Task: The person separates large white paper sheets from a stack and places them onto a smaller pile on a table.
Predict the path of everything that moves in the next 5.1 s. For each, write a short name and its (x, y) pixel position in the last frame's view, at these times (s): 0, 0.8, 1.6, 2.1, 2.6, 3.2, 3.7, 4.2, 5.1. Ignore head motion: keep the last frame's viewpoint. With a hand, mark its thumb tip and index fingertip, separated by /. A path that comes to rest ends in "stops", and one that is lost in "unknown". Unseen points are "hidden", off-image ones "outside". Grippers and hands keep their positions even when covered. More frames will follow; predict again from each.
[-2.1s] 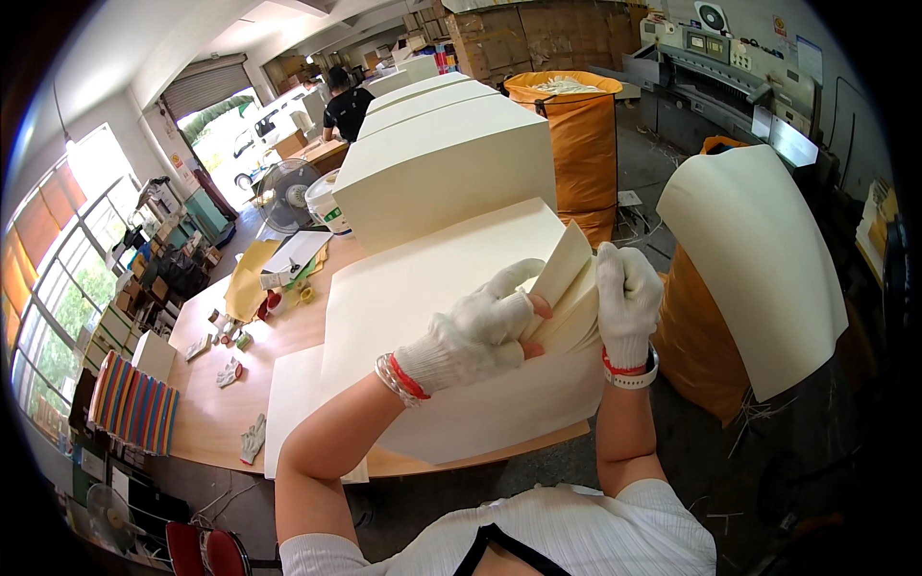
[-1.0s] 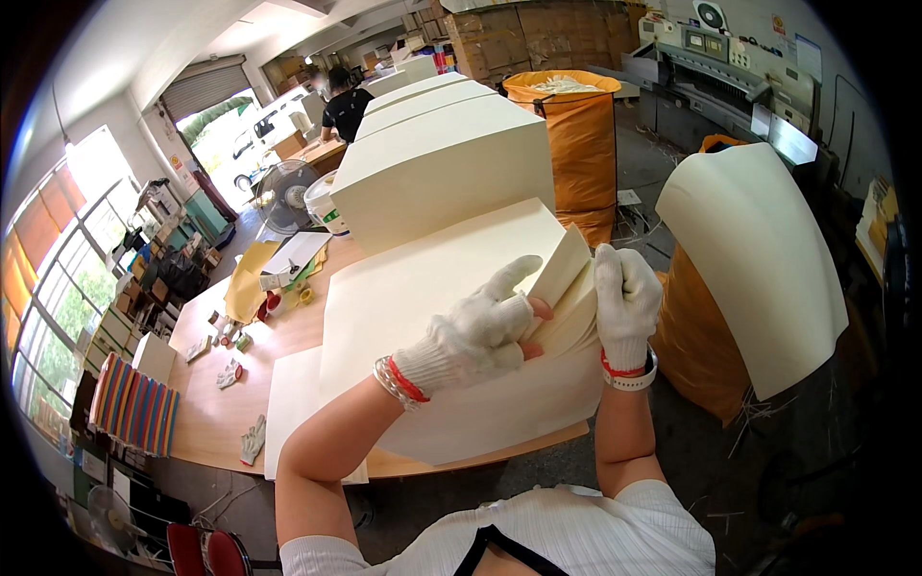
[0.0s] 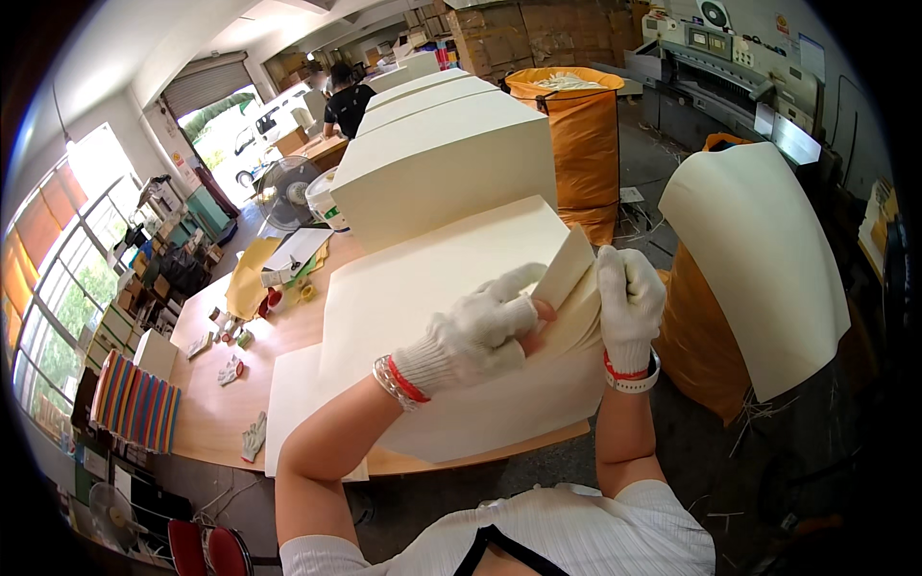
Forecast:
batch of large white paper sheets: (444, 287) (444, 286) (444, 285) (443, 285) (445, 283) (449, 286) (309, 253) (207, 325) (317, 397)
left hand: (521, 349)/(541, 326) (529, 348)/(538, 319) (512, 336)/(542, 321) (523, 347)/(510, 333) (528, 347)/(524, 328) (546, 334)/(557, 291) (218, 249)/(181, 206) (148, 335)/(126, 323) (286, 458)/(282, 450)
right hand: (602, 253)/(605, 274) (603, 254)/(607, 275) (600, 257)/(605, 278) (604, 258)/(606, 275) (606, 261)/(607, 274) (563, 330)/(556, 309) (409, 389)/(401, 361) (344, 424)/(331, 389) (345, 460)/(350, 427)

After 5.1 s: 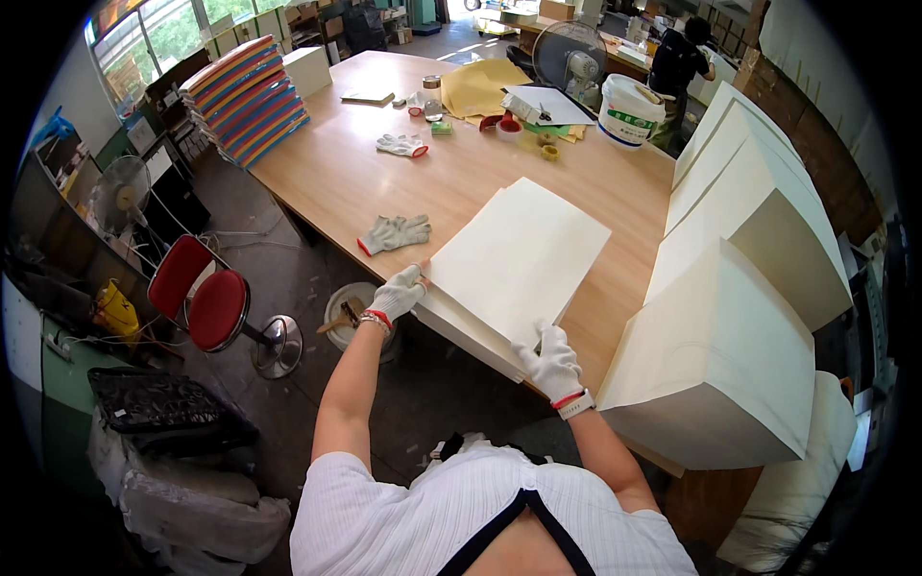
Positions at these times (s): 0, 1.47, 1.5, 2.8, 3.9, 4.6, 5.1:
batch of large white paper sheets: (520, 259) (545, 261) stops
batch of large white paper sheets: (713, 331) (713, 331) (713, 331) (712, 306) stops
left hand: (424, 284)/(421, 271) (605, 311)/(634, 282) (635, 332)/(668, 307) (767, 424)/(781, 406) (769, 420)/(784, 414) (769, 424)/(791, 415) (770, 428)/(788, 417)
right hand: (515, 348)/(544, 321) (799, 431)/(806, 426) (799, 434)/(802, 432) (815, 417)/(820, 412) stops

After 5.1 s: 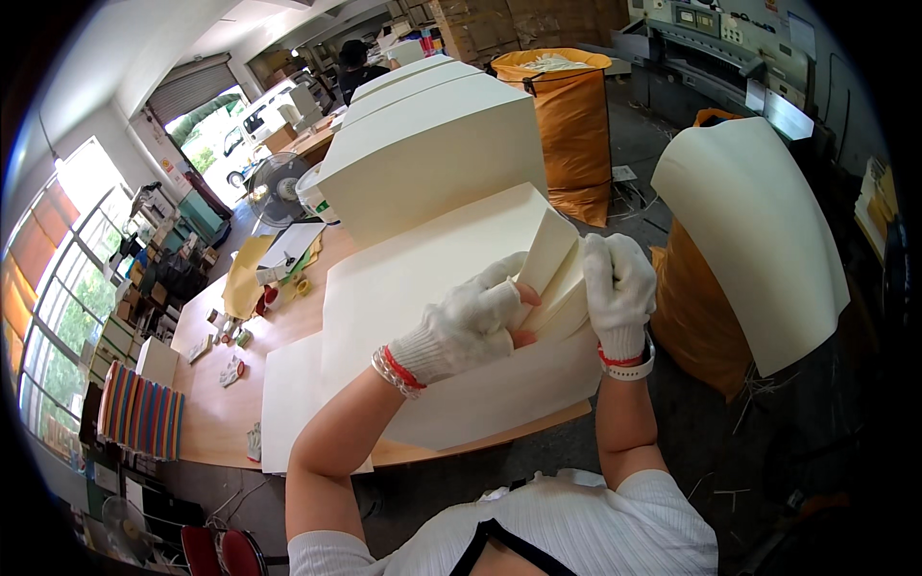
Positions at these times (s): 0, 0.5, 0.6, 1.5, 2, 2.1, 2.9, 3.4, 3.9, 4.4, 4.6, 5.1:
left hand: (525, 341)/(532, 308) (509, 330)/(535, 304) (517, 331)/(540, 303) (519, 330)/(534, 300) (518, 328)/(530, 307) (507, 326)/(528, 308) (525, 332)/(507, 321) (511, 323)/(534, 303) (527, 328)/(505, 316) (523, 335)/(522, 315) (523, 330)/(526, 312) (523, 330)/(533, 305)
right hand: (589, 247)/(589, 248) (587, 246)/(588, 251) (588, 246)/(588, 248) (591, 242)/(590, 255) (594, 245)/(594, 254) (593, 245)/(592, 252) (593, 240)/(594, 256) stops

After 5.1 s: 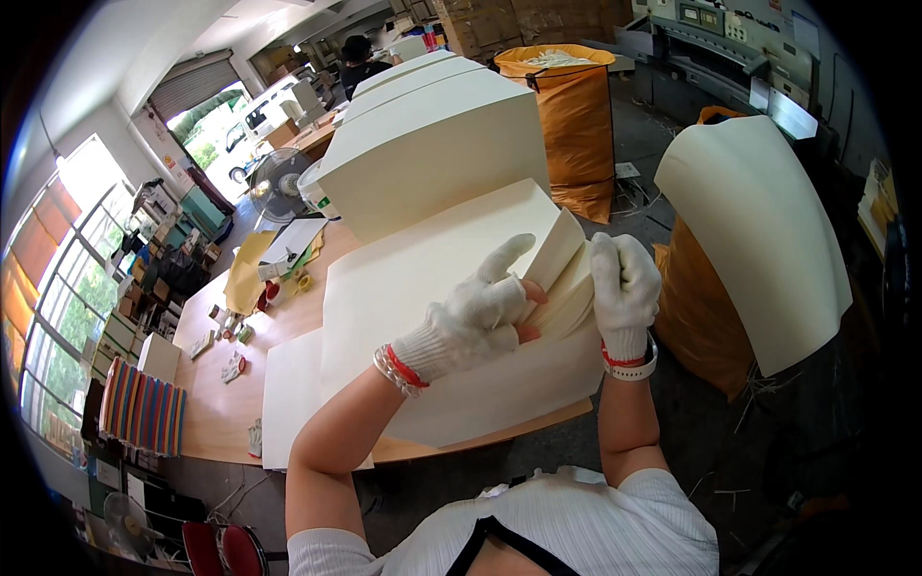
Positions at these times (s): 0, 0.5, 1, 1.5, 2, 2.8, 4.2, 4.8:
left hand: (524, 327)/(534, 303) (526, 331)/(509, 319) (516, 322)/(539, 310) (513, 322)/(536, 307) (523, 325)/(536, 307) (516, 324)/(538, 311) (527, 337)/(529, 316) (525, 321)/(535, 287)
right hand: (595, 239)/(601, 257) (596, 240)/(601, 258) (596, 241)/(601, 259) (595, 243)/(600, 262) (594, 243)/(599, 261) (595, 245)/(601, 263) (592, 249)/(601, 259) (550, 331)/(546, 310)

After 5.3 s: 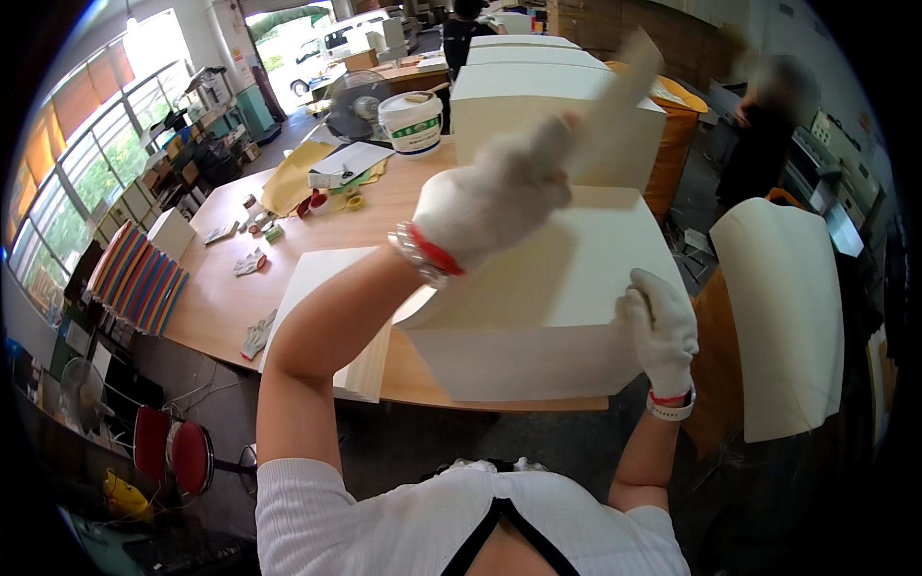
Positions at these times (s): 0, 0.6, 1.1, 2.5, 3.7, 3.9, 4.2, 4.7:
batch of large white paper sheets: (511, 209) (315, 157) (321, 173) (343, 316) (331, 300) stops
batch of large white paper sheets: (555, 259) (555, 259) (555, 259) (555, 259) (551, 251) (533, 240) stops
left hand: (546, 189)/(554, 131) (236, 159)/(217, 141) (327, 246)/(288, 209) (279, 381)/(282, 368) (512, 323)/(540, 287) (586, 302)/(594, 290) (596, 295)/(597, 286) (592, 306)/(605, 282)
right hand: (634, 295)/(637, 272) (422, 345)/(424, 326) (342, 331)/(363, 283) (363, 397)/(365, 365) (689, 279)/(696, 294) (660, 251)/(678, 263) (668, 254)/(671, 241) (678, 259)/(681, 248)

